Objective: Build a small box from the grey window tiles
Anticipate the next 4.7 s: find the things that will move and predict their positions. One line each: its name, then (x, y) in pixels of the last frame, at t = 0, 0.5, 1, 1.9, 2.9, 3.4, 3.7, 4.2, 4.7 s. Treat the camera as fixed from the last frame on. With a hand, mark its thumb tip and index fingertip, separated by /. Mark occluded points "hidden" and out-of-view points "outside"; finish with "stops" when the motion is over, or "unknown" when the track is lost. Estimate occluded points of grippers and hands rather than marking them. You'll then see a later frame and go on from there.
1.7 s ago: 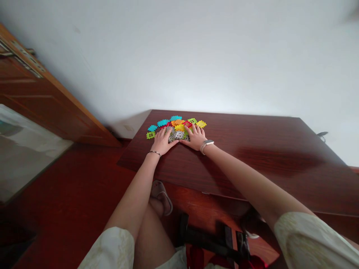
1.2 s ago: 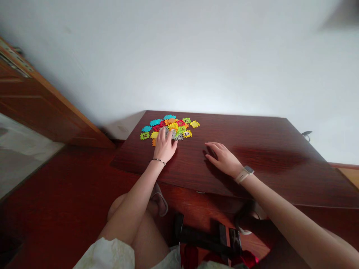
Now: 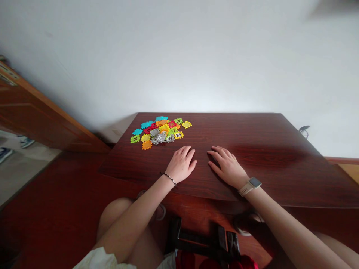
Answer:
grey window tile: (169, 139) (169, 139) (177, 146) (179, 156) (197, 156) (205, 155) (206, 156) (208, 161) (211, 157)
left hand: (196, 161)/(196, 152) (166, 140)/(163, 133) (180, 150)/(176, 145) (176, 157)/(170, 141) (197, 162)/(198, 153) (201, 161)/(204, 150) (203, 162)/(204, 149) (203, 159)/(205, 156) (207, 163)/(209, 154)
right hand: (210, 162)/(208, 153) (210, 162)/(208, 153) (210, 162)/(207, 153) (210, 162)/(207, 153) (208, 162)/(206, 146) (209, 159)/(207, 147) (208, 164)/(206, 148) (211, 162)/(209, 152) (215, 157)/(213, 151)

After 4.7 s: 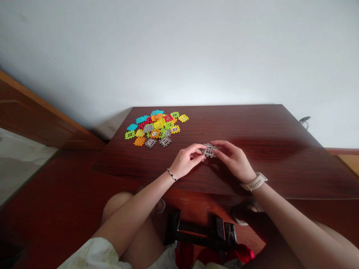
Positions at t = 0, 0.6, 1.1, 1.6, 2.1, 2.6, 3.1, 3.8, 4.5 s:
grey window tile: (165, 141) (165, 141) (165, 141) (165, 141) (165, 141) (165, 141) (168, 140) (173, 134) (177, 136)
left hand: (205, 158)/(206, 148) (204, 162)/(205, 162) (205, 163)/(207, 165) (204, 162)/(208, 164) (163, 132)/(157, 125) (168, 138)/(160, 128) (171, 143)/(168, 137) (174, 136)/(170, 133) (181, 139)/(175, 131)
right hand: (213, 151)/(211, 144) (212, 159)/(211, 146) (218, 158)/(215, 145) (226, 153)/(221, 143) (223, 152)/(221, 143) stops

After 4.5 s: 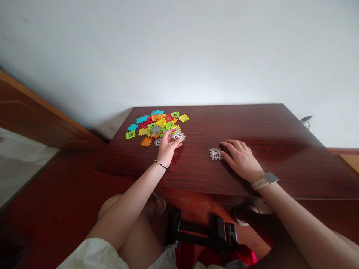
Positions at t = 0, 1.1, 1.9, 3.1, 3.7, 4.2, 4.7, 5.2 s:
grey window tile: (178, 136) (174, 135) (191, 142) (210, 154) stops
left hand: (182, 139)/(175, 131) (179, 138)/(173, 134) (194, 150)/(189, 138) (208, 163)/(210, 147) (207, 162)/(210, 151) (199, 157)/(202, 146) (163, 144)/(155, 139) (165, 142)/(158, 137)
right hand: (222, 152)/(220, 144) (221, 154)/(220, 144) (217, 159)/(216, 149) (216, 160)/(210, 147) (215, 163)/(208, 149) (215, 163)/(209, 146) stops

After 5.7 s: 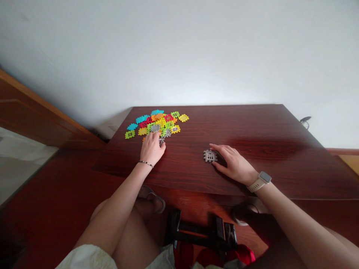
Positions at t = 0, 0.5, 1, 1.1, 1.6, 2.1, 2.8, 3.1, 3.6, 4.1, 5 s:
grey window tile: (162, 140) (168, 143) (171, 143) (172, 144) (177, 143) (184, 142) (192, 140) (199, 141) (209, 143) (214, 154) (214, 154)
left hand: (163, 143)/(162, 136) (167, 145)/(172, 140) (172, 145)/(174, 140) (173, 146)/(174, 139) (179, 146)/(181, 138) (183, 147)/(183, 133) (189, 147)/(186, 134) (196, 149)/(194, 136) (206, 152)/(204, 138) (210, 160)/(212, 149) (208, 160)/(212, 150)
right hand: (215, 162)/(209, 145) (216, 160)/(213, 142) (278, 138)/(252, 148) (297, 138)/(266, 146) (222, 151)/(220, 146) (215, 162)/(211, 145) (215, 161)/(212, 144) (215, 160)/(213, 142) (215, 161)/(215, 139) (216, 161)/(218, 137) (215, 161)/(214, 140)

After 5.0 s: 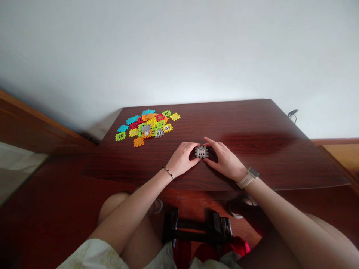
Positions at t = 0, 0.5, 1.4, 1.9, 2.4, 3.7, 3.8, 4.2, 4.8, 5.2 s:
left hand: (199, 158)/(201, 147) (200, 158)/(202, 147) (200, 156)/(202, 149) (198, 155)/(198, 153) (198, 154)/(198, 153) (204, 163)/(203, 142) (203, 161)/(199, 140) (201, 154)/(198, 153) stops
right hand: (206, 158)/(203, 137) (205, 158)/(203, 139) (208, 158)/(203, 149) (207, 156)/(200, 148) (206, 153)/(201, 146) (206, 149)/(205, 142) (207, 148)/(207, 140) (205, 150)/(206, 142) (204, 156)/(201, 140) (205, 156)/(201, 139)

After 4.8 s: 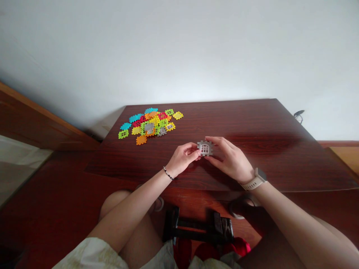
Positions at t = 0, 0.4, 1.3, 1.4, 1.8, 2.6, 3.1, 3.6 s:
left hand: (204, 152)/(202, 151) (204, 153)/(203, 151) (203, 161)/(204, 145) (203, 160)/(204, 145) (202, 165)/(203, 151) (200, 165)/(202, 149) (166, 135)/(165, 129) (169, 138)/(170, 136)

